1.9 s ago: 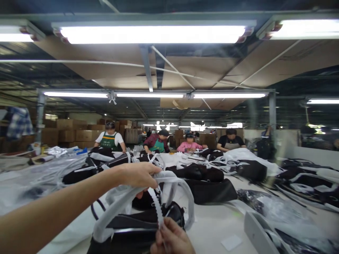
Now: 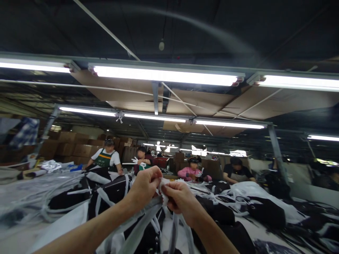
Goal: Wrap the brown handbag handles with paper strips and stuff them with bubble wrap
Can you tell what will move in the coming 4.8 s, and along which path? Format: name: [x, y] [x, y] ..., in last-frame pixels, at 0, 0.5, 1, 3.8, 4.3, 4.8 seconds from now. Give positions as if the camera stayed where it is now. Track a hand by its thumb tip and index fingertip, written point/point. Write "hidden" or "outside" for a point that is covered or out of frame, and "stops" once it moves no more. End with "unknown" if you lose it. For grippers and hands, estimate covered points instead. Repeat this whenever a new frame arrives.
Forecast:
dark handbag with white-wrapped handles: [154, 248] [145, 253] outside outside outside outside
white serrated tie strip: [163, 188] [159, 185] [158, 186] [158, 204] stops
left hand: [162, 180]/[162, 182] [154, 181]/[158, 185] [153, 179]/[158, 182] unknown
right hand: [159, 183]/[162, 196] [158, 180]/[162, 182] [159, 176]/[159, 178] outside unknown

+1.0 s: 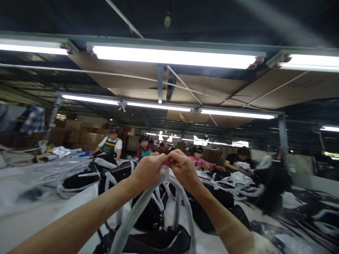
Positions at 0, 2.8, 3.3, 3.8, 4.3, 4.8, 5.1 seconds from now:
dark handbag with white-wrapped handles: [148, 241] outside outside outside outside outside outside
white serrated tie strip: [165, 171] [165, 188] stops
right hand: [166, 163]/[166, 164] outside unknown

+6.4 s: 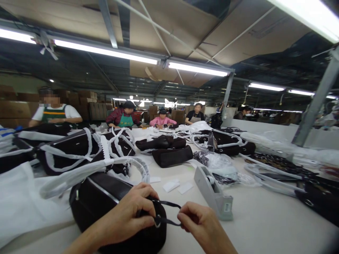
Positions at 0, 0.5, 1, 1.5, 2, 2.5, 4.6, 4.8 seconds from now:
dark handbag with white-wrapped handles: [117, 210] [115, 209] [115, 209] [115, 209] [114, 208] [116, 206] [108, 195] [104, 198]
left hand: [156, 225]/[159, 229] [158, 219]/[157, 223] [155, 213]/[163, 212] [155, 208]/[163, 208] [155, 208]/[163, 205] [168, 196]/[169, 209] [150, 194]/[151, 207] [154, 200]/[156, 209]
right hand: [177, 213]/[180, 222] [191, 205]/[185, 192] [199, 209]/[193, 207] [170, 224]/[175, 198] [182, 197]/[176, 195] [180, 179]/[179, 183] [187, 192]/[182, 195] [185, 186]/[182, 191]

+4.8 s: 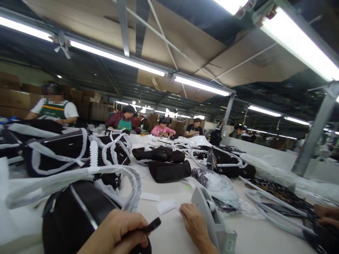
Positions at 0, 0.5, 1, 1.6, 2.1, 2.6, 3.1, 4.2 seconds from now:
dark handbag with white-wrapped handles: [87, 219] [81, 230] [76, 236] [80, 238] [80, 240] [79, 242] [81, 242] [86, 238]
small white paper sleeve: [182, 210] [190, 236] [193, 230] [177, 228] [164, 240] [161, 233] [157, 240] [159, 231]
left hand: [149, 233]/[150, 247] [154, 235]/[158, 228] [157, 233]/[156, 237] [154, 237]/[156, 247] [156, 236]/[160, 251] outside/[145, 249] [132, 248]/[146, 236] [145, 226]/[146, 243]
right hand: [182, 211]/[178, 215] [181, 218]/[176, 224] [180, 227]/[173, 227] [186, 226]/[177, 217] [167, 244]/[165, 241] [167, 235]/[156, 229] [167, 237]/[153, 223] [186, 215]/[178, 200]

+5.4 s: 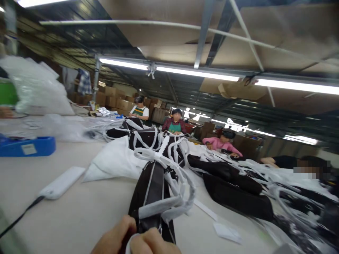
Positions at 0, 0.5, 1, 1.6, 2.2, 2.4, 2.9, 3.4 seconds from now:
dark handbag with white-wrapped handles: hidden [149, 200] [153, 205] [134, 197] [134, 199] stops
small white paper sleeve: hidden [129, 225] [112, 250] [66, 207] [73, 213] [70, 219] [80, 200] [78, 205]

